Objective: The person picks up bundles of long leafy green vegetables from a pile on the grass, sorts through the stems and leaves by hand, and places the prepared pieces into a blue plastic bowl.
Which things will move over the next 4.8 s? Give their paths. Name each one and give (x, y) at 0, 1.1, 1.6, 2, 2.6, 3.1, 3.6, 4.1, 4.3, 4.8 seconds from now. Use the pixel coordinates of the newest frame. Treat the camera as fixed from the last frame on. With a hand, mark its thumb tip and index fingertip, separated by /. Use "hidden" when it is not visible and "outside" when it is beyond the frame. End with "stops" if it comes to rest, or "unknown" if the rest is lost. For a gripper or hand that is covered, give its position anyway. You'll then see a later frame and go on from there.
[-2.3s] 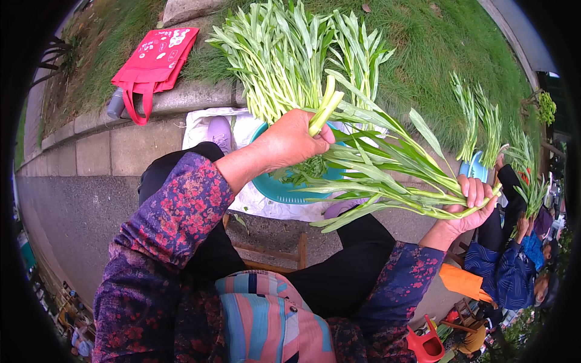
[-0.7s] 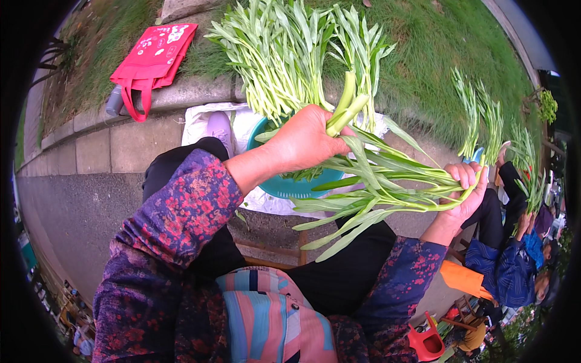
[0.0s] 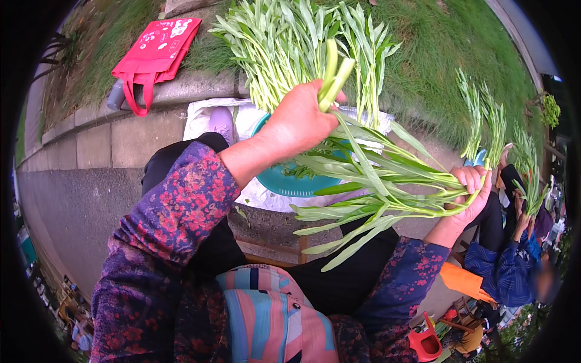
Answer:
bunch of water spinach: (390, 184) (396, 181) (392, 174) (395, 174) (395, 174) (401, 173) (402, 173) (404, 166) (409, 162) (414, 167)
small bunch of thick water spinach stalks: (323, 107) (344, 156) (341, 165) (341, 160) (348, 160) (350, 156) (352, 159) (321, 136) (307, 119) (308, 126)
left hand: (334, 115)/(340, 104) (362, 176)/(345, 167) (352, 174)/(340, 170) (360, 182)/(352, 179) (374, 179)/(367, 176) (379, 175)/(373, 172) (377, 179)/(368, 179) (348, 153)/(342, 153) (331, 138)/(326, 138) (312, 137)/(323, 129)
right hand: (492, 172)/(487, 176) (482, 158)/(475, 157) (479, 155)/(471, 154) (479, 155)/(471, 154) (480, 156)/(472, 154) (481, 157)/(474, 155) (481, 158)/(475, 157) (497, 187)/(490, 187) (503, 201)/(495, 203) (500, 196)/(494, 198)

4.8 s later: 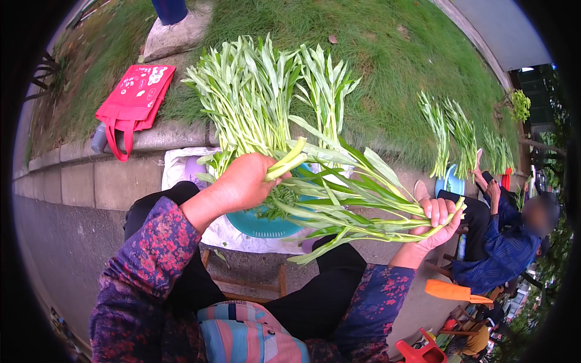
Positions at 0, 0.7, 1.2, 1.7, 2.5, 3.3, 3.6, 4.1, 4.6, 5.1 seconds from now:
bunch of water spinach: (372, 200) (366, 207) (364, 209) (361, 211) hidden (360, 212) stops
small bunch of thick water spinach stalks: (269, 175) (288, 180) (300, 206) (297, 198) (297, 191) (293, 186) (296, 191) (303, 202) stops
left hand: (273, 184)/(282, 176) (305, 187)/(304, 185) (311, 221)/(307, 205) (316, 210)/(308, 211) (318, 201)/(312, 205) (305, 198)/(305, 192) (299, 200)/(309, 203) (314, 210)/(315, 204) (317, 207)/(314, 193) (313, 210)/(314, 205)
right hand: (462, 209)/(455, 213) (457, 199)/(447, 204) (451, 191)/(440, 199) (451, 191)/(442, 198) unknown

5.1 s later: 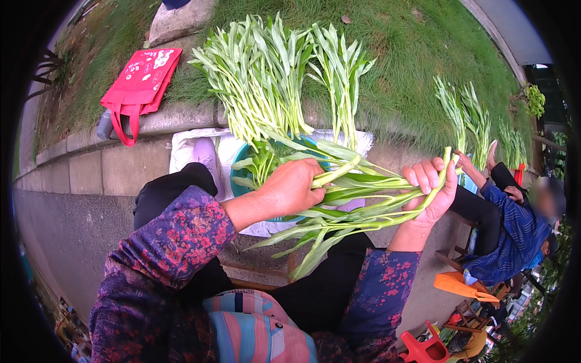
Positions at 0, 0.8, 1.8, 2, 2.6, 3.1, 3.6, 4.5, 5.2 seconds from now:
bunch of water spinach: (368, 194) hidden (370, 197) (369, 195) (360, 205) (364, 205) (365, 194) stops
small bunch of thick water spinach stalks: (312, 182) (304, 176) (312, 182) (311, 176) (302, 183) (304, 180) (277, 144) (286, 154) (290, 158)
left hand: (320, 190)/(321, 185) (317, 187)/(322, 186) (317, 194)/(320, 187) (318, 187)/(322, 171) (314, 211)/(312, 201) (317, 200)/(318, 196) (289, 161)/(290, 158) (303, 171)/(297, 154) (304, 166)/(301, 152)

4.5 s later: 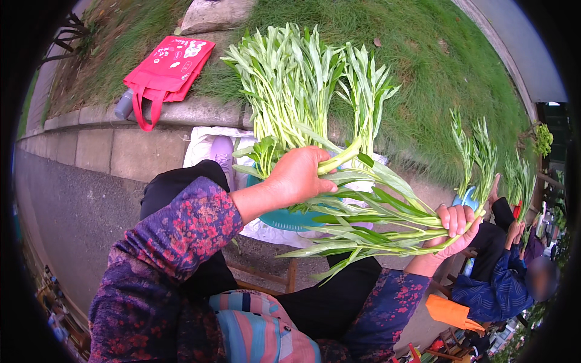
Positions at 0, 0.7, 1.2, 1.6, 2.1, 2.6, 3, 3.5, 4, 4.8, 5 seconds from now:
bunch of water spinach: (381, 216) (381, 217) (384, 218) (382, 216) (383, 218) (383, 217) (381, 218) (384, 220) (388, 221) (390, 225) (389, 226)
left hand: (332, 189)/(327, 171) (332, 184)/(330, 170) (331, 170)/(325, 164) (328, 176)/(326, 171) (330, 188)/(327, 187) (326, 176)/(332, 164) (334, 178)/(338, 167) (335, 178)/(341, 169) (333, 180)/(335, 175) (339, 186)/(334, 187) (338, 183)/(334, 180)

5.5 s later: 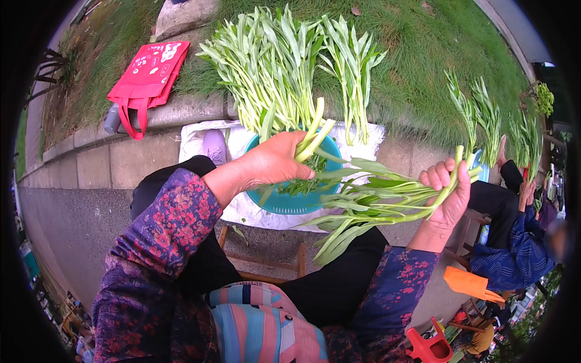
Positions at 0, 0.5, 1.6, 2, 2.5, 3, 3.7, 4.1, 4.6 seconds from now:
bunch of water spinach: (390, 198) (345, 178) (366, 186) (381, 188) (374, 185) (375, 183) (367, 186) (376, 187) (374, 185)
small bunch of thick water spinach stalks: (299, 156) (322, 158) (281, 112) (296, 125) (317, 145) (318, 163) hidden hidden hidden
left hand: (312, 178)/(319, 145) (334, 173)/(341, 146) (274, 85)/(283, 83) (309, 128)/(315, 119) (330, 165)/(330, 153) (327, 110)/(345, 147) (330, 117)/(343, 159) (340, 189)/(343, 183) (339, 196)/(340, 186)
right hand: (464, 163)/(451, 166) (334, 153)/(340, 144) (440, 165)/(430, 157) (452, 161)/(438, 159) (425, 147)/(410, 135) (410, 153)/(406, 147) (410, 145)/(404, 143) (434, 150)/(430, 147) (431, 147)/(429, 144)

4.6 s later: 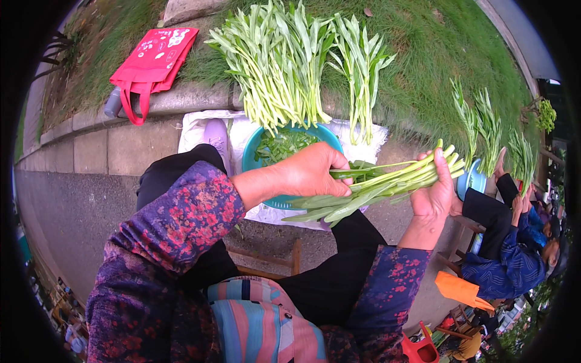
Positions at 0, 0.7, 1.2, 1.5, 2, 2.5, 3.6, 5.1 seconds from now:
bunch of water spinach: (379, 186) (375, 183) (373, 184) (372, 183) (375, 183) (377, 179) (345, 181) (314, 154)
left hand: (346, 195)/(346, 185) (348, 166)/(355, 164) (342, 170)/(349, 170) (339, 151)/(349, 164) (331, 139)/(338, 164) (321, 125)/(316, 130) (362, 199)/(364, 161) (290, 64)/(307, 74)
right hand: (438, 152)/(435, 150) (439, 155)/(436, 151) (436, 151)/(432, 151) (440, 154)/(436, 153) (442, 159)/(441, 157) (442, 156)/(437, 155) (366, 151)/(354, 146) (382, 142)/(375, 137)

